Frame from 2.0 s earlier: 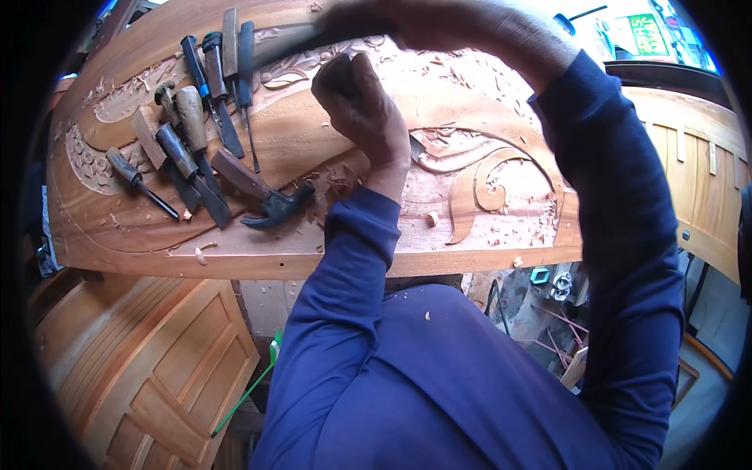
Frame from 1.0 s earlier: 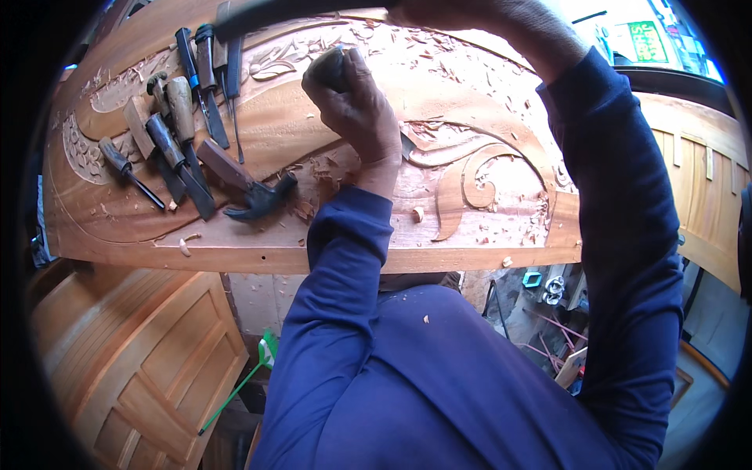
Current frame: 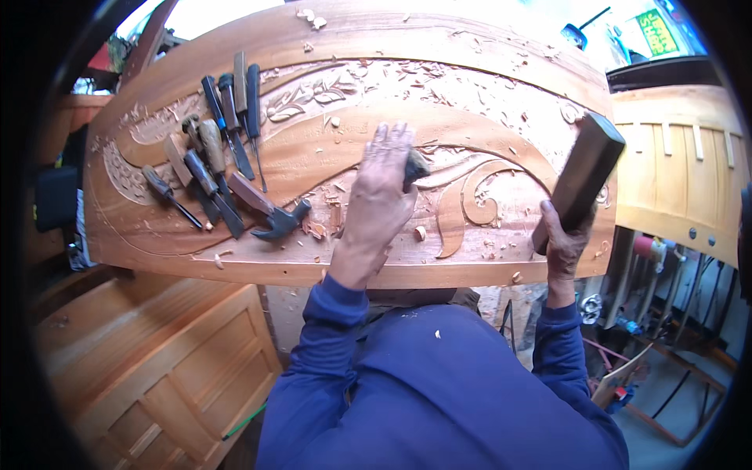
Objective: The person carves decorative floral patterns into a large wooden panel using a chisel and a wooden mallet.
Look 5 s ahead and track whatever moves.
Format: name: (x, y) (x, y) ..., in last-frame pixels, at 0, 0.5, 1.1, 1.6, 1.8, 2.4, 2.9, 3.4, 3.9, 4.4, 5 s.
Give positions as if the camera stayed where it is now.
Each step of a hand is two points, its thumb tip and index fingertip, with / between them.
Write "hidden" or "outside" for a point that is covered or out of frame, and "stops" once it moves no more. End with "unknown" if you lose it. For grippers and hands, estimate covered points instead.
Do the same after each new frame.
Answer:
wooden-handled chisel with dark taped end: (411, 170) (392, 291) (385, 109) (387, 107) (384, 107) (379, 123) (390, 222) (401, 235) (387, 215) (388, 215) (459, 247)
dark wooden block mallet: (580, 180) (580, 191) (601, 220) (594, 108) (402, 23) (361, 55) (567, 182) (591, 220) (585, 198) (581, 195) (591, 222)
left hand: (403, 177)/(411, 129) (380, 297)/(397, 258) (385, 40)/(392, 48) (402, 49)/(395, 64) (404, 60)/(391, 66) (385, 67)/(373, 73) (408, 232)/(392, 180) (413, 246)/(412, 195) (409, 227)/(386, 182) (410, 229)/(382, 188) (472, 265)/(480, 215)
right hand: (545, 205)/(578, 184) (532, 220)/(558, 210) (539, 252)/(573, 232) (535, 118)/(572, 81) (467, 68)/(437, 15) (428, 58)/(373, 25) (522, 206)/(537, 196) (541, 230)/(562, 227) (536, 221)/(561, 214) (531, 218)/(557, 211) (540, 236)/(555, 231)

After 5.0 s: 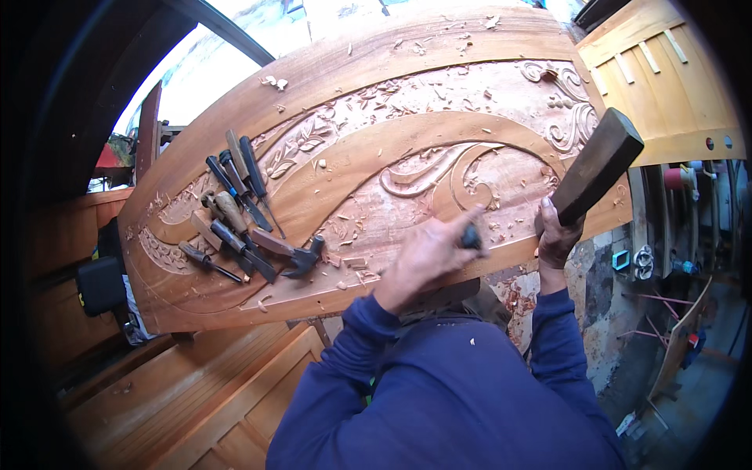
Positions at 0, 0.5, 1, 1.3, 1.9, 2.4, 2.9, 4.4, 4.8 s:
wooden-handled chisel with dark taped end: (466, 237) (349, 256) (324, 247) (319, 184) (335, 140) (345, 129) (343, 135) (338, 166) (322, 165)
dark wooden block mallet: (593, 170) (591, 170) (588, 168) (585, 150) (540, 67) (306, 61) (327, 40) (296, 139) (235, 105)
left hand: (483, 251)/(477, 201) (368, 253)/(330, 235) (332, 239)/(293, 231) (321, 173)/(292, 159) (342, 130)/(315, 117) (358, 124)/(326, 102) (354, 129)/(328, 112) (345, 155)/(314, 149) (323, 153)/(299, 149)
right hand: (547, 202)/(561, 192) (543, 203)/(563, 191) (545, 204)/(560, 188) (543, 192)/(555, 172) (493, 134)/(524, 90) (370, 56)/(311, 36) (333, 61)/(289, 30) (333, 93)/(281, 118) (287, 83)/(227, 77)

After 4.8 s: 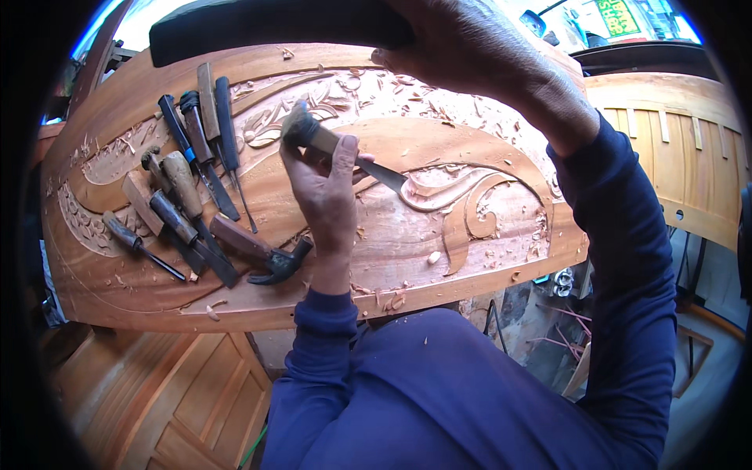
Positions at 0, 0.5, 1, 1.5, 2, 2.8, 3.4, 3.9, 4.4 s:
wooden-handled chisel with dark taped end: (338, 150) (359, 149) (357, 146) (359, 150) (358, 158) (360, 162) (363, 172) (365, 200) (366, 127)
dark wooden block mallet: (280, 26) (327, 98) (286, 57) (287, 61) (296, 106) (243, 64) (300, 105) (295, 73) (503, 56)
left hand: (350, 138)/(307, 118) (371, 140)/(327, 115) (372, 139)/(324, 116) (378, 144)/(332, 123) (373, 152)/(328, 134) (374, 154)/(329, 140) (374, 161)/(331, 150) (371, 189)/(324, 168) (383, 118)/(352, 87)
right hand: (372, 32)/outside (404, 62)/(327, 52) (375, 35)/(286, 22) (364, 60)/(283, 71) (372, 60)/(309, 79) (317, 64)/(227, 59) (379, 60)/(303, 71) (389, 84)/(322, 40) (492, 118)/(512, 29)

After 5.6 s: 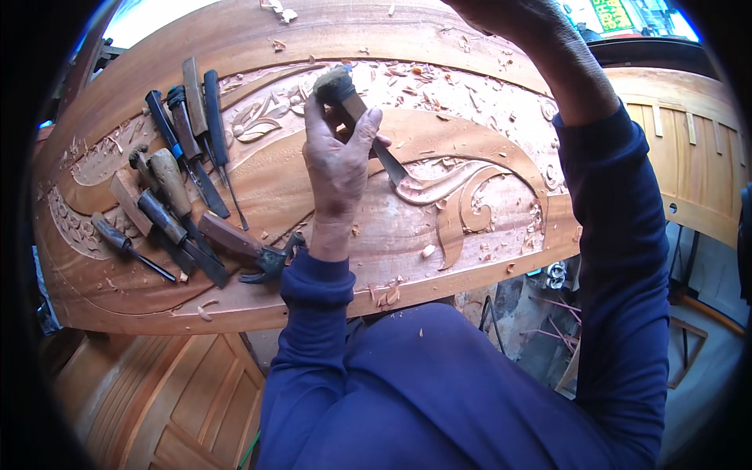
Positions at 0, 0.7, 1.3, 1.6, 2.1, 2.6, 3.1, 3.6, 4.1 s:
wooden-handled chisel with dark taped end: (362, 121) (355, 144) (355, 152) (357, 157) (336, 176) (354, 169) (350, 172) (339, 190) (519, 222)
dark wooden block mallet: hidden (319, 92) (246, 35) (251, 49) (266, 58) (308, 144) (250, 131) (318, 97) (583, 191)
left hand: (376, 111)/(346, 84) (370, 134)/(325, 109) (375, 144)/(327, 122) (378, 149)/(327, 131) (346, 166)/(302, 155) (370, 161)/(314, 148) (368, 164)/(311, 154) (349, 178)/(285, 175) (524, 235)/(531, 198)
right hand: (432, 9)/outside (396, 45)/(311, 52) (345, 44)/(262, 20) (360, 67)/(285, 34) (370, 66)/(287, 2) (364, 78)/(277, 72) (313, 50)/(219, 51) (402, 103)/(351, 66) (545, 221)/(554, 199)

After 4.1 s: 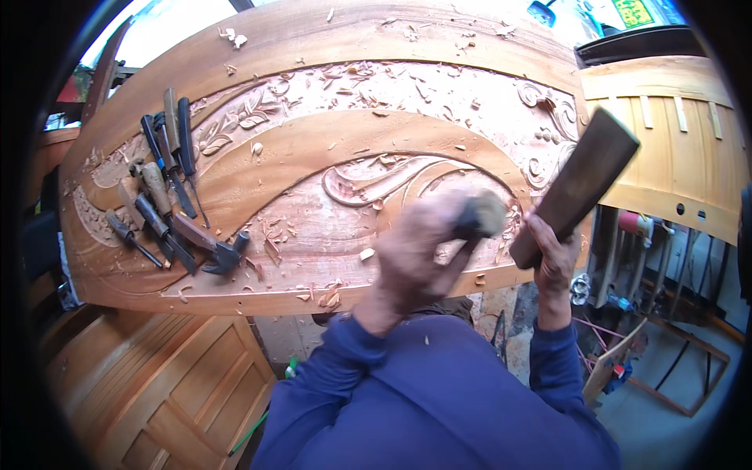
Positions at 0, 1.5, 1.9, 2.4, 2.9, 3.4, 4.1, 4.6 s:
wooden-handled chisel with dark taped end: (458, 222) (486, 150) (484, 147) (481, 143) (475, 141) (473, 139) (470, 143) (467, 143)
dark wooden block mallet: (576, 188) (557, 151) (568, 141) (547, 133) (566, 121) (538, 125) (539, 121) (566, 113)
left hand: (474, 240)/(464, 191) (535, 158)/(523, 113) (533, 153)/(520, 109) (526, 146)/(510, 102) (519, 141)/(503, 99) (515, 136)/(498, 97) (514, 142)/(495, 101) (511, 141)/(492, 97)
right hand: (525, 225)/(541, 200) (536, 188)/(561, 153) (545, 171)/(571, 140) (528, 172)/(549, 130) (541, 154)/(561, 118) (529, 170)/(540, 125) (531, 162)/(544, 118) (542, 144)/(558, 114)

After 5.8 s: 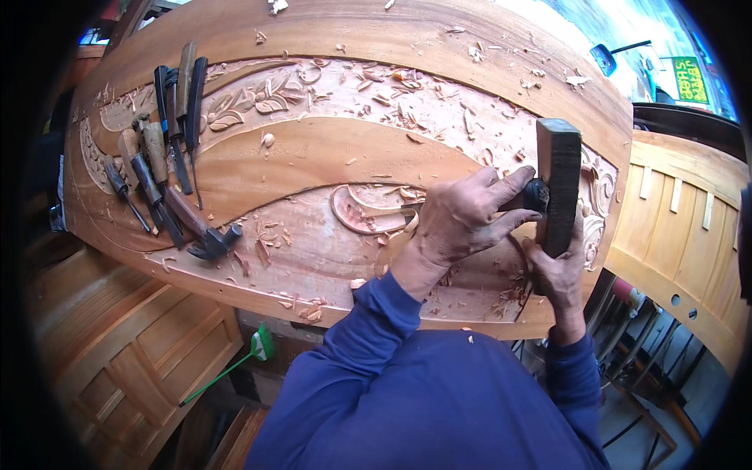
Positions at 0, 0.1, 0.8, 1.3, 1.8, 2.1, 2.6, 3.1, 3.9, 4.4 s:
wooden-handled chisel with dark taped end: (484, 203) (482, 204) (474, 212) (475, 224) (466, 227) (462, 231) (452, 232) (447, 240) (440, 247) (419, 233)
dark wooden block mallet: (557, 197) (591, 203) (587, 219) (552, 233) (552, 243) (531, 248) (562, 267) (570, 293) (539, 333) (476, 290)
left hand: (529, 221)/(527, 169) (529, 221)/(526, 170) (519, 230)/(522, 181) (514, 245)/(523, 198) (508, 256)/(513, 208) (503, 258)/(511, 209) (495, 262)/(502, 216) (490, 274)/(492, 235) (471, 289)/(484, 250) (456, 267)/(467, 232)
right hand: (531, 241)/(563, 198) (561, 226)/(583, 202) (552, 239)/(581, 215) (517, 263)/(556, 225) (516, 273)/(560, 241) (494, 281)/(535, 248) (524, 283)/(555, 262) (537, 294)/(566, 283) (513, 322)/(541, 324) (433, 314)/(489, 288)

